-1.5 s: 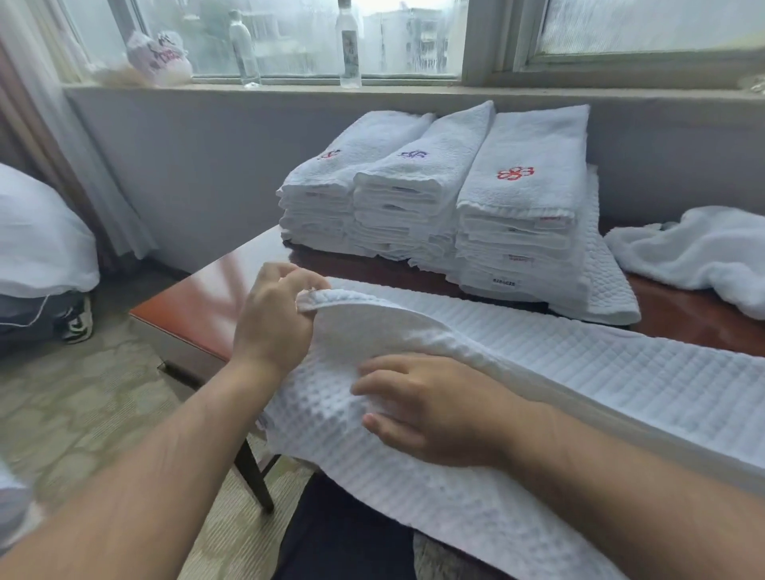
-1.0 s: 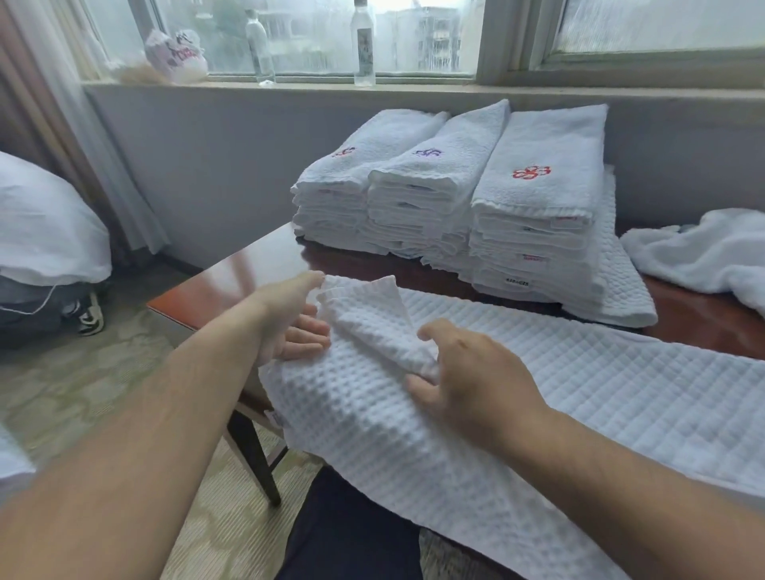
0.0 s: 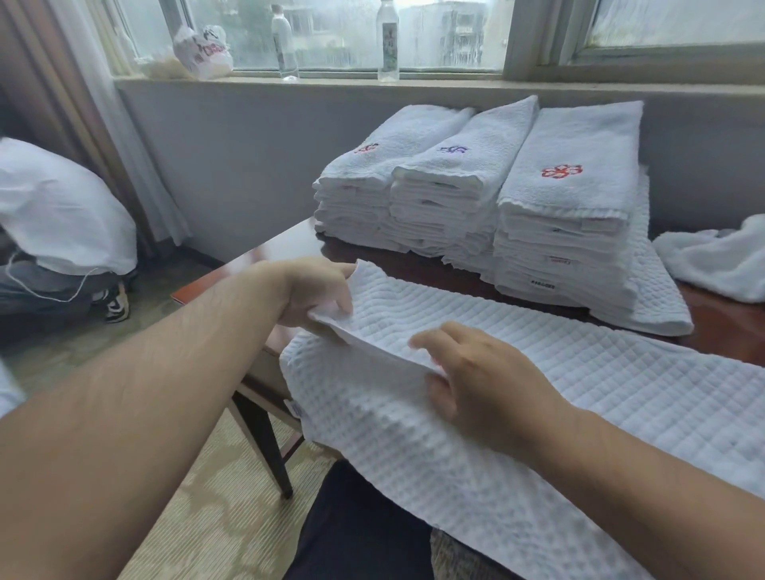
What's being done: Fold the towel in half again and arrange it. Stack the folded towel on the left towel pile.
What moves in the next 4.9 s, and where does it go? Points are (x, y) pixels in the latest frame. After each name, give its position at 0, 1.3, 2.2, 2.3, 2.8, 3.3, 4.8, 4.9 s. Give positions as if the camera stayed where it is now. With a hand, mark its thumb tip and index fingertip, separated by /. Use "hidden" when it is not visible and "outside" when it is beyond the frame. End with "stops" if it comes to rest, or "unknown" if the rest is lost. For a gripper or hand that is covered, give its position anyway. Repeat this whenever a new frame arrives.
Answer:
white waffle-textured towel: (568, 389) (564, 425) (617, 436) (616, 433) (605, 428) (651, 453) (709, 496) (709, 473)
left hand: (340, 313)/(374, 300) (529, 340)/(530, 320) outside outside outside outside outside outside
right hand: (428, 369)/(407, 344) (615, 441)/(602, 389) outside outside outside unknown

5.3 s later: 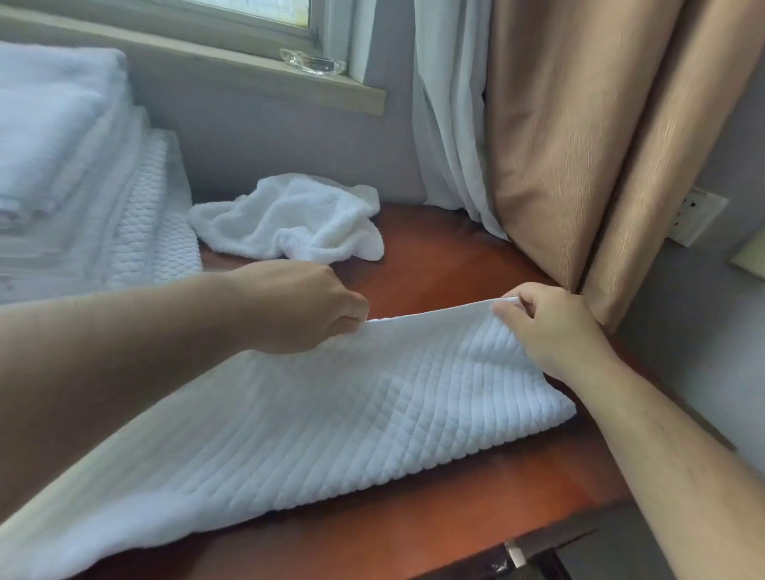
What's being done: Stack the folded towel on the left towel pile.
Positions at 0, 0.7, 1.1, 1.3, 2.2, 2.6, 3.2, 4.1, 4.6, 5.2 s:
white waffle-textured towel: (215, 437) (155, 413) (215, 365) (221, 351) (169, 392) (193, 422) (181, 428) (165, 446) (204, 464) (204, 464)
left hand: (356, 314)/(332, 326) outside outside outside unknown
right hand: (495, 301)/(496, 314) outside/(64, 547) outside outside outside outside outside outside outside (307, 374)/(335, 326)

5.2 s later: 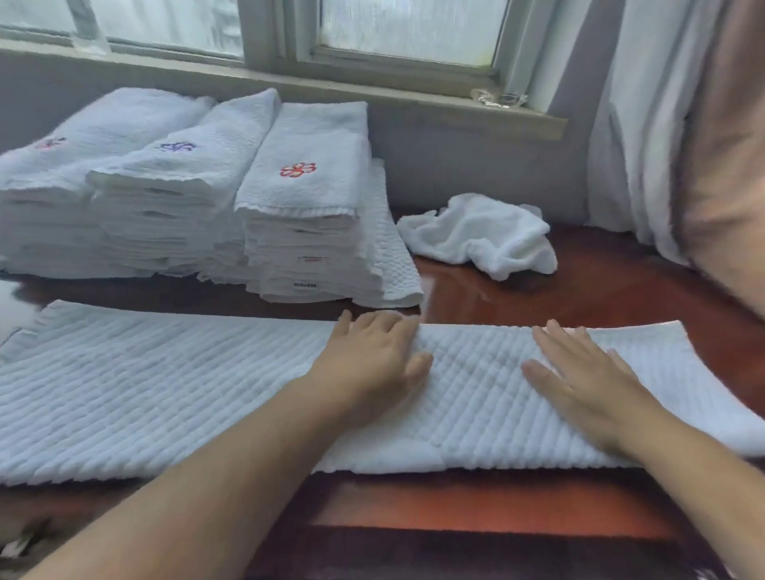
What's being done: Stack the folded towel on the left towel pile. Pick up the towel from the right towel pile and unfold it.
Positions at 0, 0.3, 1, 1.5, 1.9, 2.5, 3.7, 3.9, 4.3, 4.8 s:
white waffle-textured towel: (388, 425) (388, 425) (388, 425) (328, 367) (331, 366) (337, 370) (273, 340) (266, 351) (247, 363) (219, 380)
left hand: (427, 350)/(420, 313) (484, 351)/(484, 316) (493, 355)/(481, 312) (496, 354)/(483, 312) (492, 351)/(490, 311) (492, 338)/(504, 343) (36, 291)/(51, 310) (12, 312)/(9, 346) (22, 295)/(10, 281) (164, 341)/(169, 295)
right hand: (527, 359)/(533, 326) (580, 347)/(587, 325) (726, 369)/(709, 352) (694, 434)/(621, 433) (724, 376)/(698, 363) (706, 366)/(705, 366) (268, 420)/(243, 411) (210, 463)/(216, 447) (154, 395)/(201, 397) (275, 367)/(263, 323)

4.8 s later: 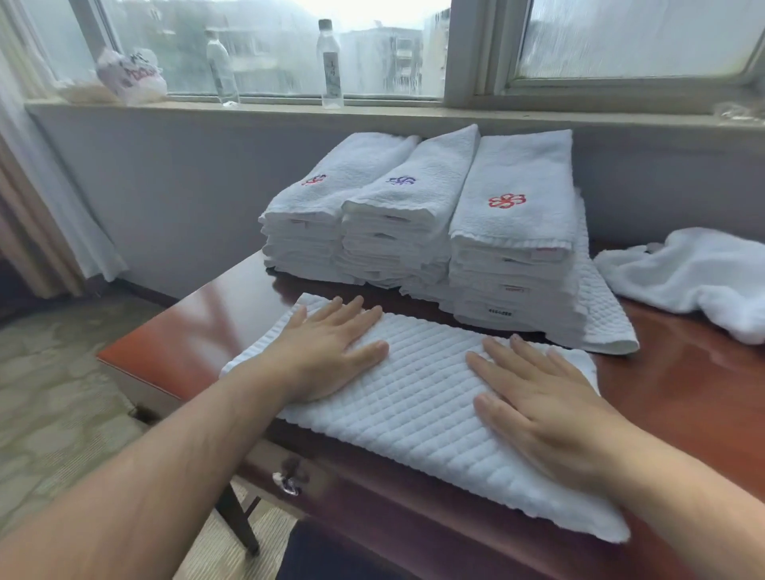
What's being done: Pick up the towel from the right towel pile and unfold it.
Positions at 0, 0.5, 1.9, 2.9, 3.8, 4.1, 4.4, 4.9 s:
white waffle-textured towel: (424, 389) (425, 395) (520, 410) (434, 220) (336, 163) (336, 165) (333, 164) (339, 156)
left hand: (384, 344)/(381, 305) (387, 347)/(383, 304) (436, 366)/(414, 316) (379, 246)/(380, 235) (310, 152)/(307, 185) (304, 143)/(304, 177) (311, 134)/(306, 127) (345, 154)/(325, 147)
right hand: (482, 390)/(462, 344) (571, 390)/(578, 357) (556, 437)/(576, 387) (520, 150)/(493, 126) (387, 112)/(391, 131) (396, 123)/(404, 135) (391, 115)/(408, 92) (353, 130)/(365, 129)

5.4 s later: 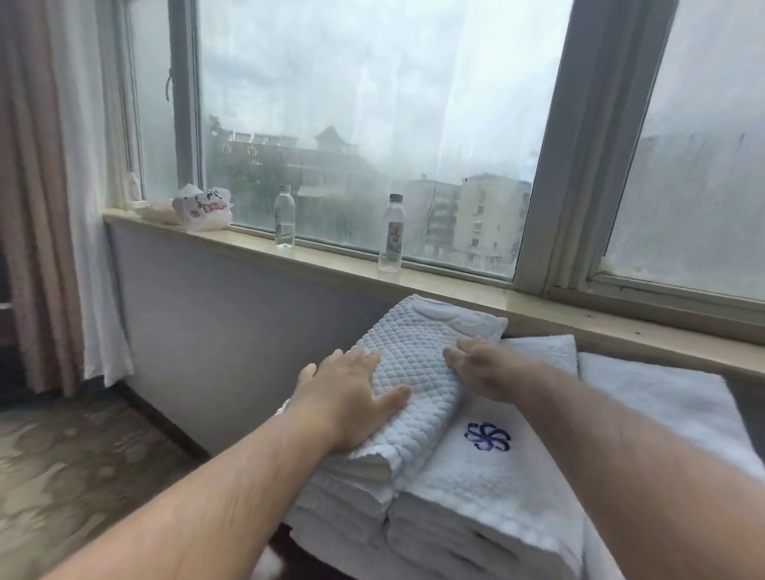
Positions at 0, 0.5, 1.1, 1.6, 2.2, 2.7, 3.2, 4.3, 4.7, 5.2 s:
left hand: (410, 384)/(376, 348) (501, 514)/(450, 430) outside outside outside unknown
right hand: (447, 345)/(455, 345) (557, 440)/(561, 455) outside outside outside unknown

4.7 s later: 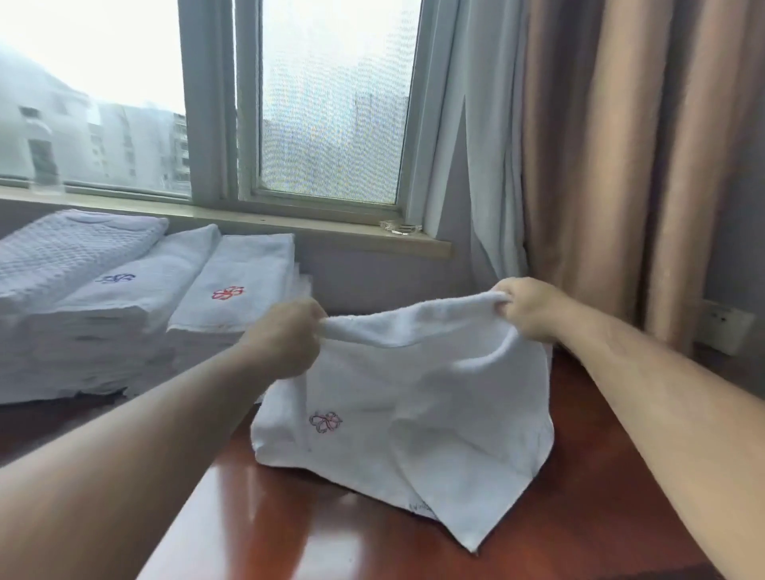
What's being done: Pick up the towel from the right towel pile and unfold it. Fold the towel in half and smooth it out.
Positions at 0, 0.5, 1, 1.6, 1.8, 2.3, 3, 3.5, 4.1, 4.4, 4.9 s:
white terry towel with red flower: (412, 401) (398, 411) (361, 361) (368, 378) (373, 377) (390, 379) (380, 407) (393, 430) (358, 414) (358, 414) (380, 409)
left hand: (303, 330)/(323, 322) (360, 401)/(364, 394) (390, 403)/(393, 379) (350, 394)/(364, 401) (342, 416)/(350, 427) (414, 434)/(413, 424) (381, 402)/(357, 402) (401, 404)/(379, 426) (429, 453)/(416, 410) (399, 433)/(411, 403) (448, 451)/(443, 459)
right hand: (505, 306)/(495, 314) (440, 407)/(437, 421) (403, 367)/(418, 402) (413, 364)/(408, 411) (452, 373)/(477, 397) (462, 372)/(462, 366) (427, 374)/(440, 392) (465, 351)/(472, 381) (488, 357)/(488, 367) (538, 422)/(571, 436) (568, 442)/(578, 460)

